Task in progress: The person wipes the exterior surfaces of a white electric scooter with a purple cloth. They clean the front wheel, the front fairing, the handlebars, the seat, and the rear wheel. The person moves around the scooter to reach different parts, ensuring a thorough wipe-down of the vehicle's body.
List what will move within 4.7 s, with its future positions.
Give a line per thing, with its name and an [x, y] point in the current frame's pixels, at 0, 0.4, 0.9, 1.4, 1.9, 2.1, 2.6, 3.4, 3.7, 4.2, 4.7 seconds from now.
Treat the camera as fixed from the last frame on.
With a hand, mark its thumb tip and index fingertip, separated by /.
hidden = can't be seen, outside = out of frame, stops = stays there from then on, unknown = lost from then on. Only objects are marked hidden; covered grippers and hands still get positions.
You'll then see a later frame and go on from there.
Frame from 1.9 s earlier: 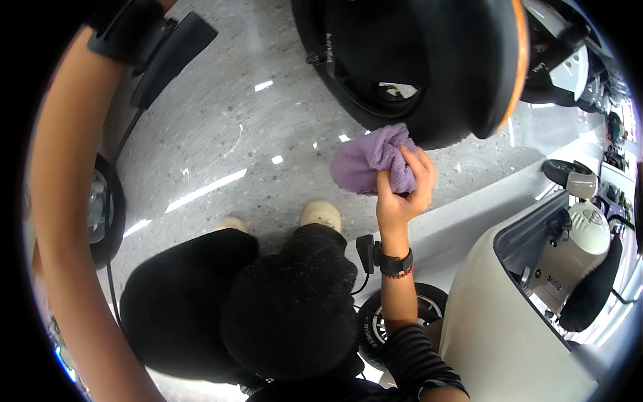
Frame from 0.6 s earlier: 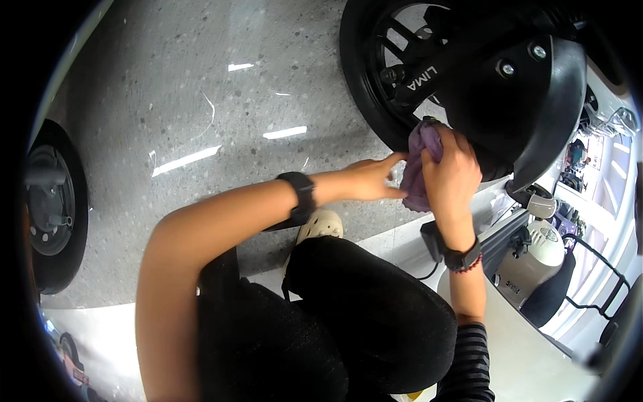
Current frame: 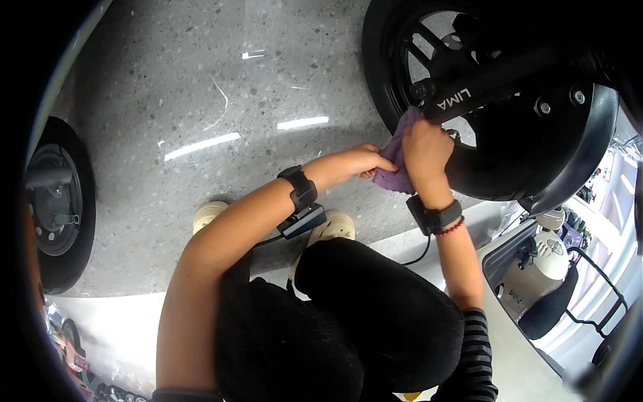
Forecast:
purple cloth: [397, 156] [384, 147] [361, 97] [352, 155] [370, 65] [408, 35] [421, 7] [383, 61] [442, 26] [402, 29] [370, 93]
left hand: [395, 171]/[391, 167] [383, 154]/[379, 150] [362, 110]/[355, 100] [337, 159]/[336, 130] [338, 78]/[357, 40] [385, 20]/[433, 11] [412, 1]/outside [358, 52]/[394, 41] [430, 10]/[456, 8] [382, 24]/[414, 16] [373, 82]/[385, 73]
right hand: [408, 128]/[421, 125] [401, 126]/[425, 113] [372, 82]/[392, 67] [358, 147]/[374, 125] [341, 109]/[382, 71] [351, 65]/[418, 45] [366, 10]/[419, 9] [368, 66]/[394, 60] [411, 18]/[435, 22] [369, 44]/[416, 27] [354, 103]/[389, 82]

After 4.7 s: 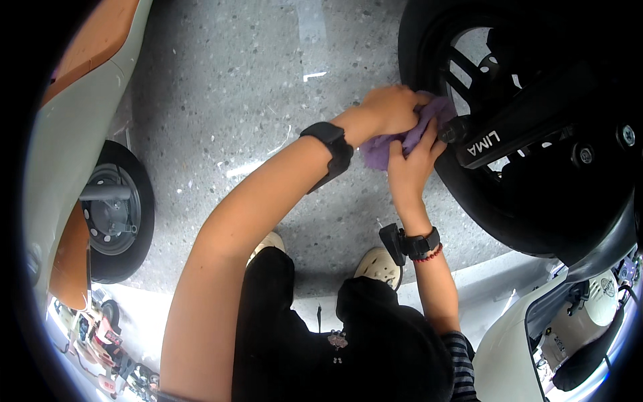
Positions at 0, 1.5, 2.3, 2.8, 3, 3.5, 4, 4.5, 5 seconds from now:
purple cloth: [414, 129] [423, 78] [452, 72] [399, 127] [424, 136] [434, 100] [419, 96] [445, 106] [407, 146]
left hand: [416, 117]/[430, 105] [402, 77]/[427, 45] [458, 77]/[480, 59] [396, 107]/[400, 82] [423, 120]/[421, 103] [424, 80]/[427, 76] [417, 75]/[414, 64] [445, 91]/[457, 78] [408, 123]/[405, 108]
right hand: [397, 141]/[433, 115] [397, 112]/[431, 82] [420, 92]/[448, 78] [408, 143]/[411, 121] [435, 150]/[443, 129] [451, 100]/[446, 87] [408, 129]/[412, 113] [434, 126]/[441, 114] [424, 156]/[419, 139]

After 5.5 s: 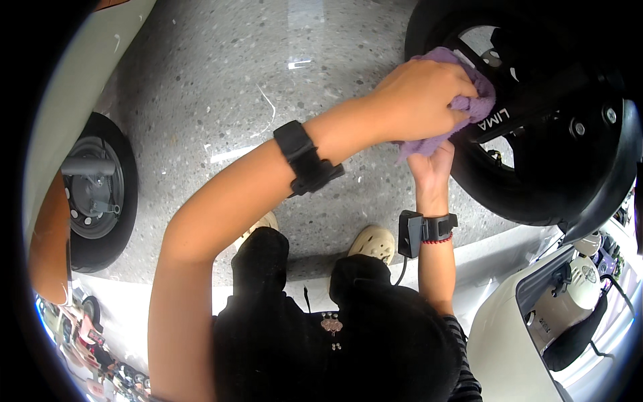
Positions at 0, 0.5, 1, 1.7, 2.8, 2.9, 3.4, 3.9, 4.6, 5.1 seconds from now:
purple cloth: [460, 100] [410, 145] [446, 156] [391, 131] [376, 161] [386, 162] [451, 134] [402, 169] [417, 130] [417, 134]
left hand: [459, 118]/[468, 99] [382, 177]/[407, 164] [472, 141]/[480, 119] [411, 95]/[402, 85] [366, 133]/[371, 122] [370, 143]/[376, 128] [430, 108]/[463, 97] [400, 149]/[425, 137] [460, 115]/[460, 90] [458, 111]/[459, 95]
right hand: [437, 120]/[426, 100] [431, 148]/[408, 114] [453, 127]/[436, 104] [416, 110]/[404, 103] [396, 145]/[412, 126] [396, 164]/[418, 140] [427, 146]/[470, 132] [407, 156]/[413, 129] [433, 121]/[416, 100] [435, 122]/[418, 103]

